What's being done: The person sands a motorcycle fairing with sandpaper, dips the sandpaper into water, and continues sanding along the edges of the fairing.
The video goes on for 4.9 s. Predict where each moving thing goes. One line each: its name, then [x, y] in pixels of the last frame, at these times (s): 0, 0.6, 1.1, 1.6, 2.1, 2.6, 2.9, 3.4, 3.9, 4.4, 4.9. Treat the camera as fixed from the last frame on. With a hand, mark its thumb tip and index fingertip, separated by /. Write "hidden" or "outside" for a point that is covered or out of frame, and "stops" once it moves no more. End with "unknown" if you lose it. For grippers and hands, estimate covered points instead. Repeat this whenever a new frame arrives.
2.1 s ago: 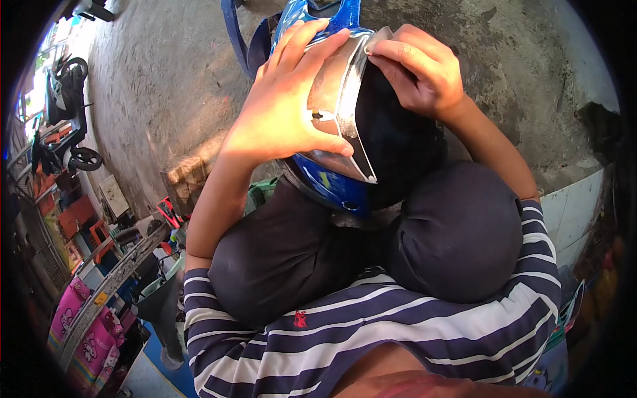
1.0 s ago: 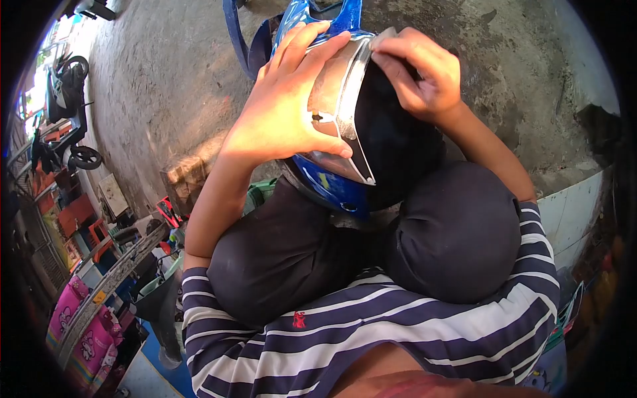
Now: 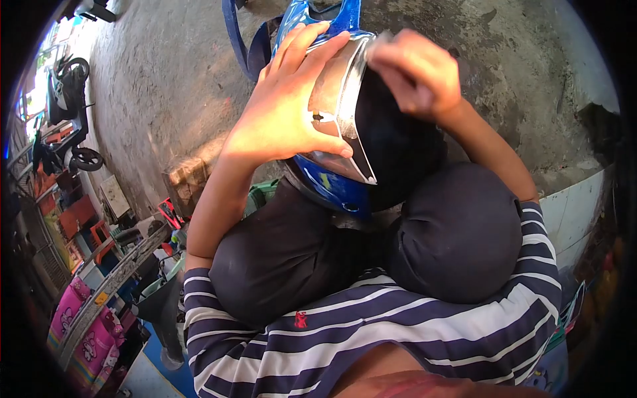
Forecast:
small piece of sandpaper: [379, 42] [378, 44] [365, 70] [361, 86] [363, 73] [377, 33] [380, 29] [355, 88] [375, 33] [356, 85] [374, 30]
right hand: [376, 64]/[373, 56] [371, 69]/[367, 60] [374, 101]/[364, 91] [373, 115]/[362, 107] [373, 102]/[363, 92] [383, 58]/[370, 48] [385, 55]/[380, 46] [371, 119]/[362, 109] [378, 63]/[374, 54] [376, 119]/[364, 106] [378, 57]/[374, 46]

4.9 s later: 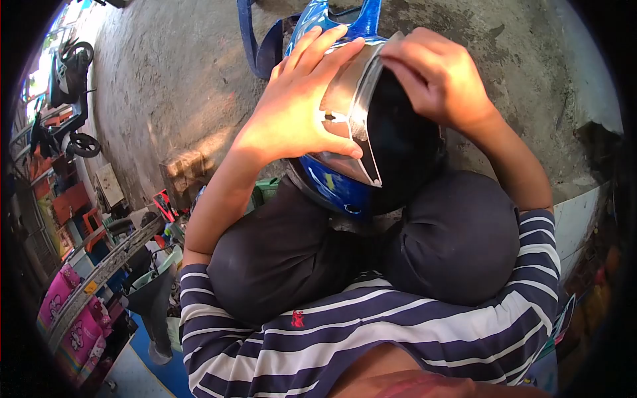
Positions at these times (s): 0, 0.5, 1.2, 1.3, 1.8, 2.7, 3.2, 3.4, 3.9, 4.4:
small piece of sandpaper: [393, 41] [376, 82] [375, 81] [367, 97] [391, 52] [375, 79] [377, 78] [376, 76] [380, 69] [370, 88]
right hand: [394, 66]/[392, 56] [382, 112]/[375, 103] [383, 111]/[372, 100] [384, 129]/[371, 117] [392, 84]/[386, 71] [379, 111]/[375, 98] [383, 109]/[375, 94] [383, 107]/[374, 95] [388, 100]/[384, 89] [380, 121]/[369, 108]

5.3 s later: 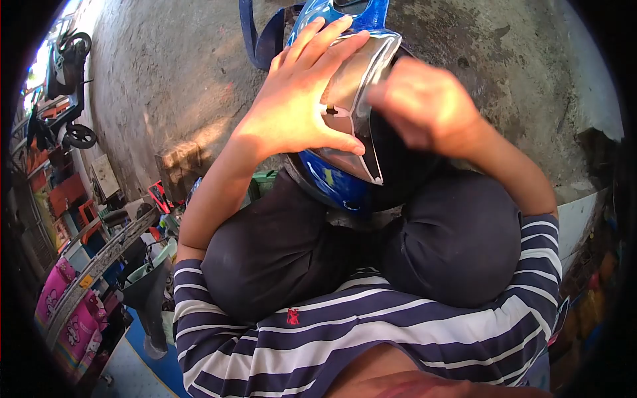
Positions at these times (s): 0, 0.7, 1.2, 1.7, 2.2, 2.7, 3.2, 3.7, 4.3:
small piece of sandpaper: [378, 79] [368, 100] [382, 64] [398, 36] [391, 48] [375, 80] [368, 95] [394, 49] [385, 64]
right hand: [389, 115]/[376, 97] [391, 128]/[376, 114] [396, 94]/[386, 79] [400, 79]/[397, 63] [405, 85]/[396, 69] [388, 108]/[383, 95] [378, 125]/[369, 113] [397, 89]/[385, 71] [395, 97]/[378, 81]

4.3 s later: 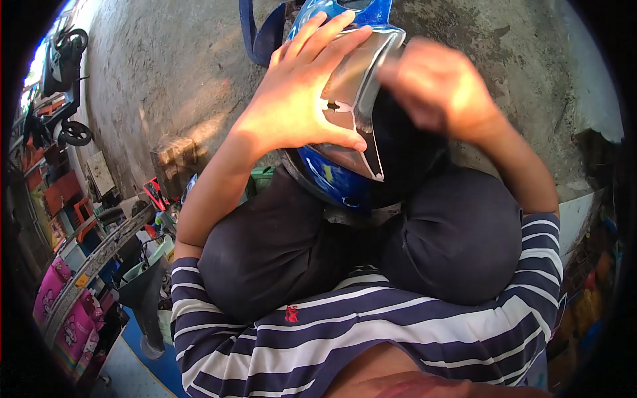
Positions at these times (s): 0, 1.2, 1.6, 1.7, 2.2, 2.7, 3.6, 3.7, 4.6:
small piece of sandpaper: [389, 60] [373, 91] [377, 83] [404, 41] [401, 34] [372, 93] [374, 90] [397, 34] [400, 34]
right hand: [398, 92]/[382, 76] [397, 123]/[372, 105] [393, 103]/[382, 94] [404, 71]/[401, 59] [404, 71]/[396, 57] [390, 127]/[370, 110] [393, 123]/[385, 110] [403, 69]/[396, 50] [400, 69]/[395, 56]

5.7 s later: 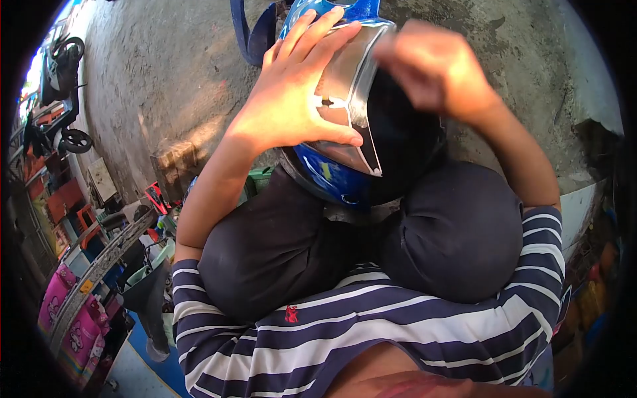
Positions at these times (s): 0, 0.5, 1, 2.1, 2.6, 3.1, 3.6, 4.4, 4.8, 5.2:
small piece of sandpaper: [386, 39] [367, 79] [389, 35] [454, 65] [450, 65] [435, 54] [428, 53] [419, 68] stops
right hand: [393, 71]/[386, 58] [378, 108]/[371, 99] [390, 68]/[383, 56] [455, 67]/[464, 38] [453, 67]/[457, 33] [438, 58]/[437, 20] [424, 56]/[419, 26] [401, 103]/[397, 94] [373, 110]/[370, 102] [369, 122]/[377, 132]

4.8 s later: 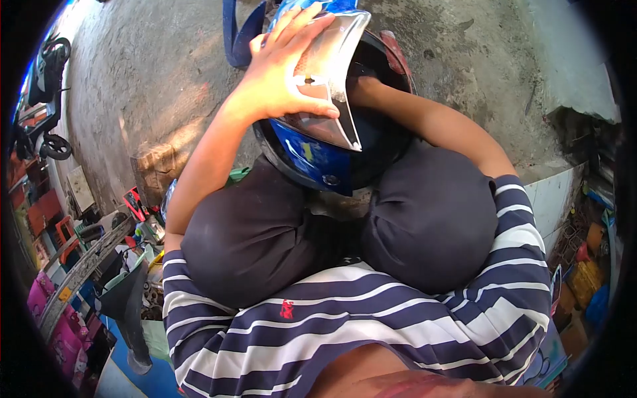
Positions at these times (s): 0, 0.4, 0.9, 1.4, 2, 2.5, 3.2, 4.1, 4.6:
blue and silver motorcycle fairing: [322, 73] [322, 73] [320, 74] [315, 75] [315, 75] [311, 79] [311, 78] [308, 83] [315, 76]
right hand: [349, 105]/[346, 99] [346, 112]/[354, 122] [345, 42]/[357, 74] [362, 6]/[364, 26] [352, 114]/[359, 119] [329, 43]/[334, 70] [358, 97]/[361, 90] [320, 33]/[334, 57] [356, 92]/[356, 88]

